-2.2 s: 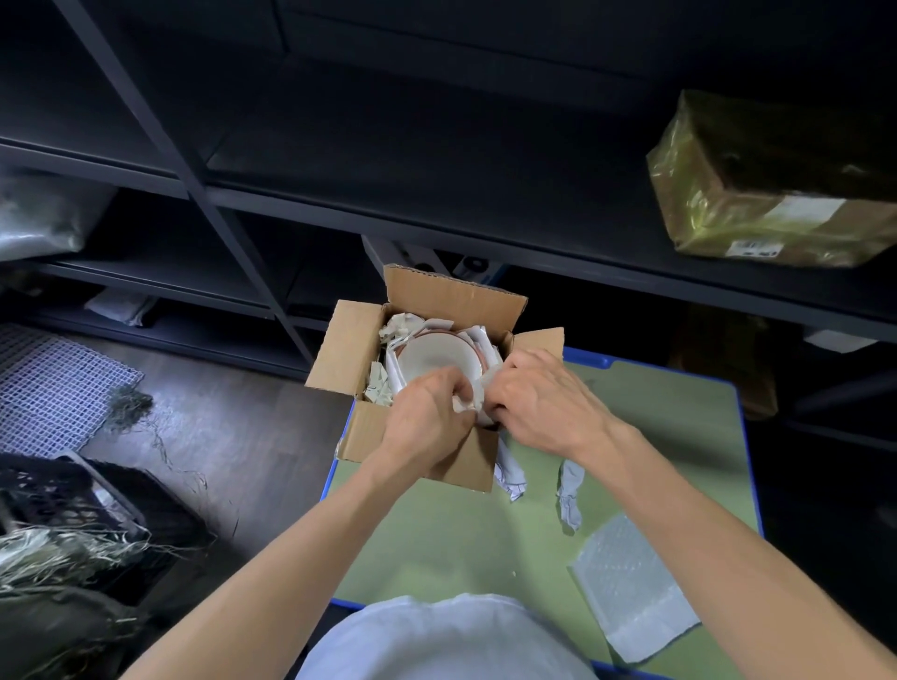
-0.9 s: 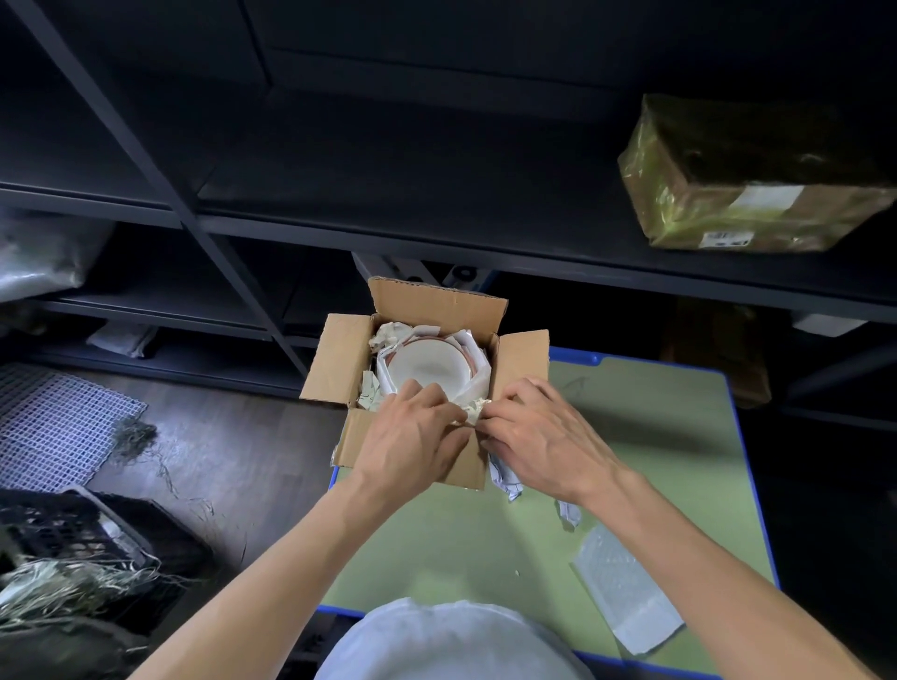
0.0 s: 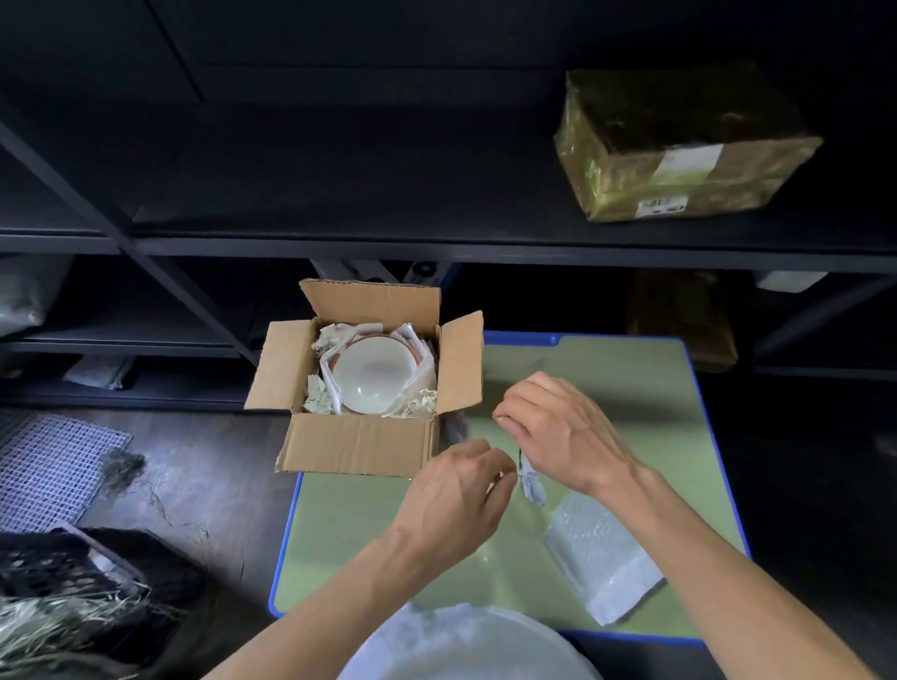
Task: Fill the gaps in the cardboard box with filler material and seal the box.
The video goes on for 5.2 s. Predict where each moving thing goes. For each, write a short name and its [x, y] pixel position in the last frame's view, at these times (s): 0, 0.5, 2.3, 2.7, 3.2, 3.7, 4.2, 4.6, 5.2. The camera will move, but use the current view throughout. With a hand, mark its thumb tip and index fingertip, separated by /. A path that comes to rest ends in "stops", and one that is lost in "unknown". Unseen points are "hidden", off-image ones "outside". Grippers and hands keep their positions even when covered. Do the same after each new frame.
crumpled cream paper wad: hidden hidden [532, 422] [483, 386] [432, 328] [416, 336] [425, 337] [425, 343] [423, 345]
left hand: [509, 470]/[510, 476] [506, 460]/[493, 434] [518, 452]/[509, 399] [476, 386]/[476, 370] [424, 321]/[428, 312] [394, 339]/[405, 323] [406, 344]/[414, 340] [403, 346]/[413, 336] [419, 403]/[417, 414]
right hand: [508, 411]/[509, 421] [511, 413]/[488, 386] [529, 425]/[526, 409] [483, 383]/[484, 374] [436, 327]/[442, 323] [431, 338]/[426, 331] [445, 362]/[436, 346] [433, 372]/[430, 362] [489, 392]/[477, 386]

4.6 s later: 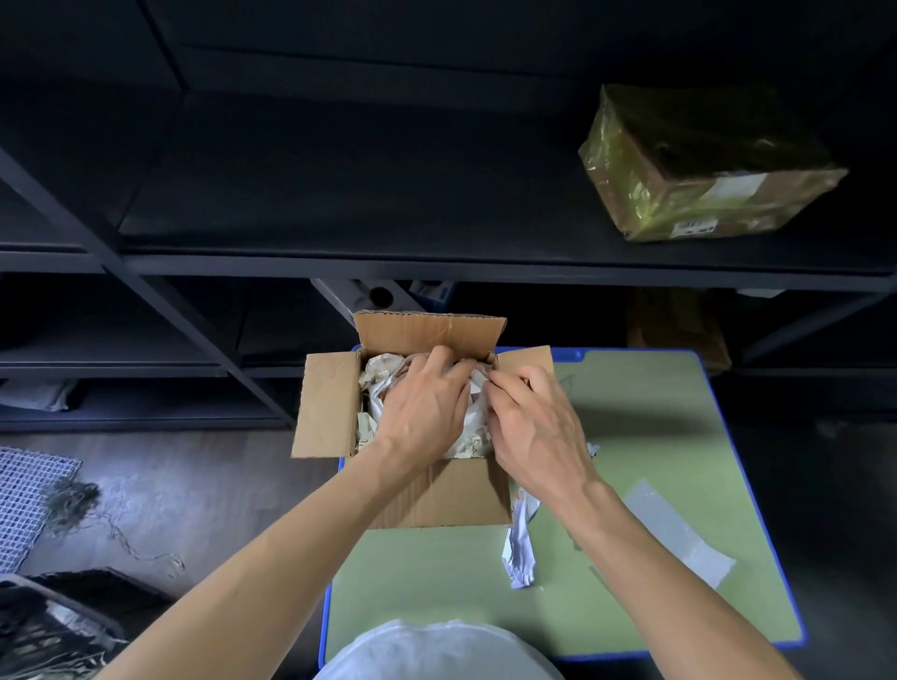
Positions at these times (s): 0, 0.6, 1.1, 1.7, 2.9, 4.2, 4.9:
crumpled cream paper wad: [475, 444] [493, 433] [497, 439] [489, 443] stops
long crumpled white paper strip: [520, 540] [520, 540] [520, 540] [541, 499] [537, 497] [373, 398] [382, 410]
left hand: [465, 380]/[469, 366] [494, 444]/[488, 454] [502, 442]/[490, 458] [571, 540]/[562, 549] [567, 524]/[548, 524] [376, 428]/[355, 414] [358, 430]/[354, 431]
right hand: [500, 408]/[491, 395] [570, 431]/[555, 424] [558, 456]/[530, 443] [605, 503]/[579, 489] [571, 503]/[564, 496] [379, 364]/[362, 367] [378, 376]/[368, 380]

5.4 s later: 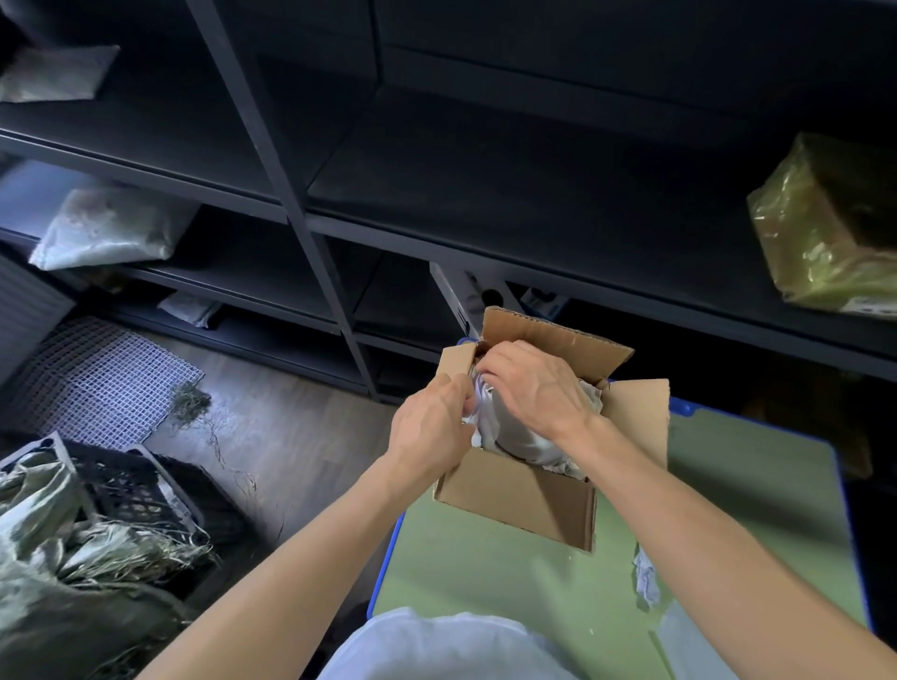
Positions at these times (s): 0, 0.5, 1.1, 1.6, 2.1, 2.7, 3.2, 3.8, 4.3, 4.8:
long crumpled white paper strip: [482, 407] [480, 407] [484, 401] [486, 386] stops
short crumpled white paper strip: [645, 575] [645, 575] [645, 575] [645, 575] [663, 545] [657, 538] [683, 547] [592, 441] [610, 416] [579, 426]
left hand: [460, 414]/[461, 407] [461, 425]/[459, 423] [465, 423]/[459, 423] [586, 466]/[568, 475] [682, 593]/[660, 568] [655, 554]/[641, 541] [718, 567]/[708, 559] [587, 431]/[603, 420] [610, 397]/[624, 397] [604, 394]/[611, 408]
right hand: [493, 369]/[482, 370] [487, 375]/[482, 370] [502, 387]/[500, 366] [602, 419]/[595, 399] [752, 540]/[739, 528] [724, 588]/[702, 551] [740, 572]/[736, 570] [626, 480]/[629, 463] [609, 455]/[619, 438] [585, 452]/[594, 424]

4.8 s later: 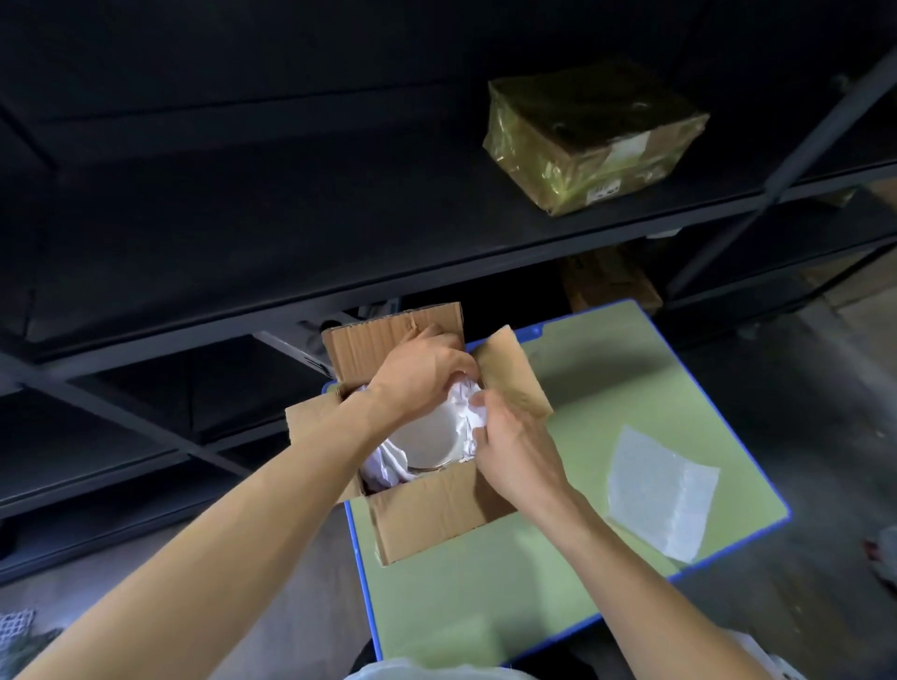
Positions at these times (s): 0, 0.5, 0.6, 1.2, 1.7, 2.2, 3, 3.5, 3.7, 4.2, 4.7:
short crumpled white paper strip: [468, 404] [471, 407] [470, 407] [475, 410] [476, 412] [476, 406] [455, 384] stops
left hand: [470, 368]/[482, 375] [460, 374]/[463, 379] [456, 380]/[462, 383] [479, 417]/[466, 367] [486, 429]/[465, 365] [481, 436]/[468, 373] [399, 475]/[368, 416] [421, 479]/[352, 393] stops
right hand: [483, 425]/[477, 397] [503, 449]/[494, 442] [501, 437]/[491, 430] [478, 456]/[483, 454] [490, 463]/[491, 472] [484, 457]/[489, 467] [415, 449]/[423, 457] [416, 452]/[393, 386] [415, 453]/[389, 386] [408, 460]/[390, 389] [408, 459]/[414, 427]

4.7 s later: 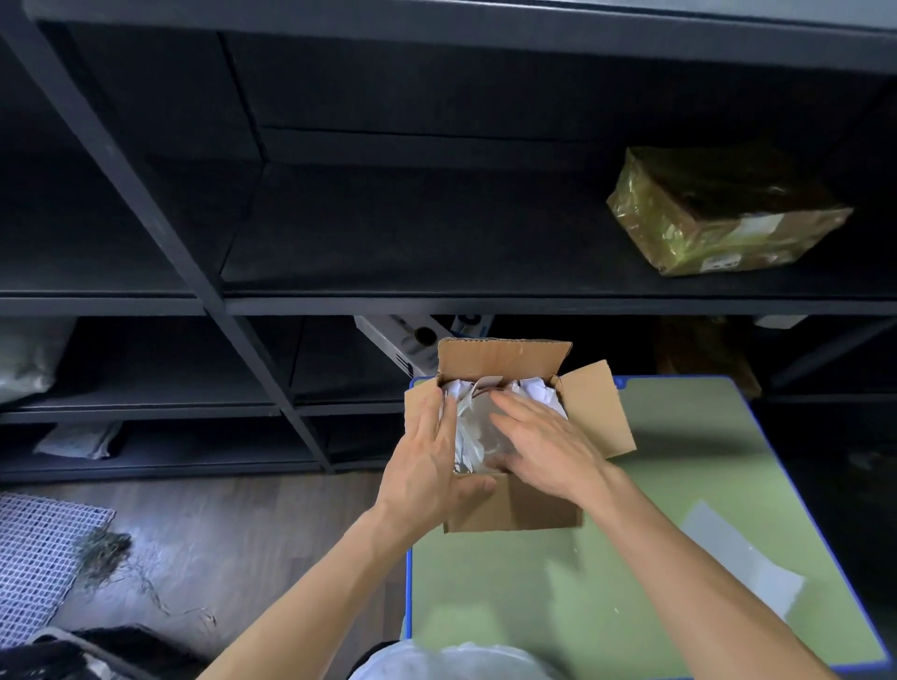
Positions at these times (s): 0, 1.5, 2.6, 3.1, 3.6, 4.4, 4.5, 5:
bubble wrap sheet: [740, 564] [797, 589] [770, 568] [819, 547] [603, 469] [509, 422] [511, 420] [519, 418]
left hand: [502, 473]/[454, 380] [711, 565]/[692, 532] [665, 533]/[646, 501] [668, 485]/[660, 499] [494, 424]/[496, 407] [452, 394]/[456, 390] [464, 403]/[458, 392] [496, 432]/[467, 379]
right hand: [486, 453]/[496, 428] [788, 613]/[784, 580] [758, 575]/[754, 535] [750, 490]/[748, 480] [599, 440]/[604, 372] [552, 432]/[541, 403] [565, 440]/[551, 411] [545, 424]/[547, 393]

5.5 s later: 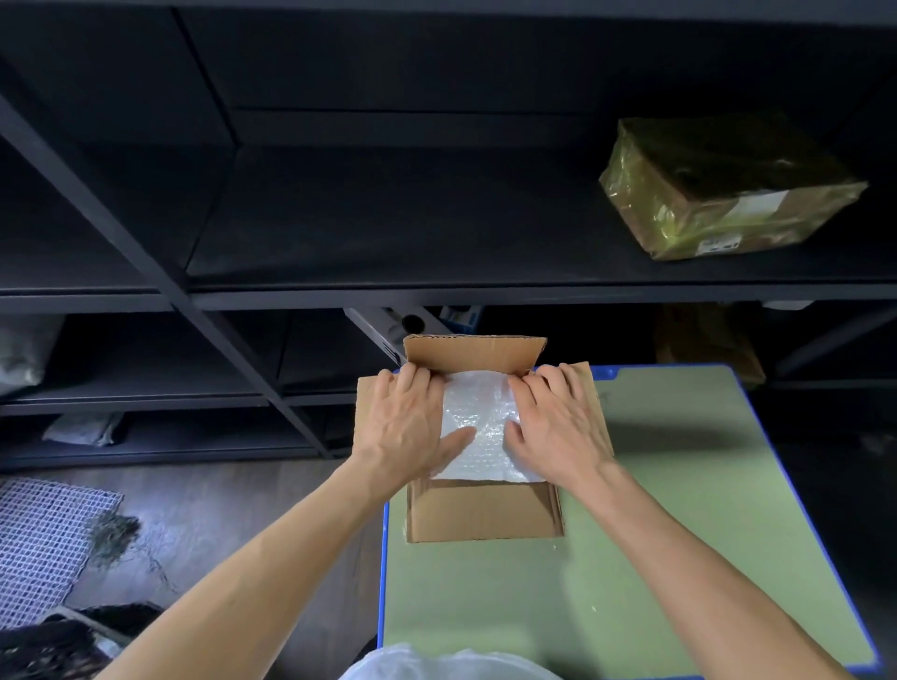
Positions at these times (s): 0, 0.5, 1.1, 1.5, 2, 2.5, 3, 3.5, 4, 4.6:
left hand: [476, 427]/[432, 395] [449, 472]/[447, 379] [450, 467]/[438, 382] [451, 464]/[440, 382] [451, 466]/[438, 384] [450, 463]/[440, 381] [448, 467]/[437, 387] [446, 463]/[434, 392] [443, 459]/[445, 400] [467, 479]/[463, 489]
right hand: [519, 420]/[522, 390] [513, 487]/[511, 382] [537, 454]/[509, 395] [502, 454]/[513, 402] [514, 480]/[513, 411] [514, 460]/[509, 399] [517, 463]/[512, 388] [530, 452]/[515, 381] [535, 445]/[522, 432] [553, 476]/[526, 480]

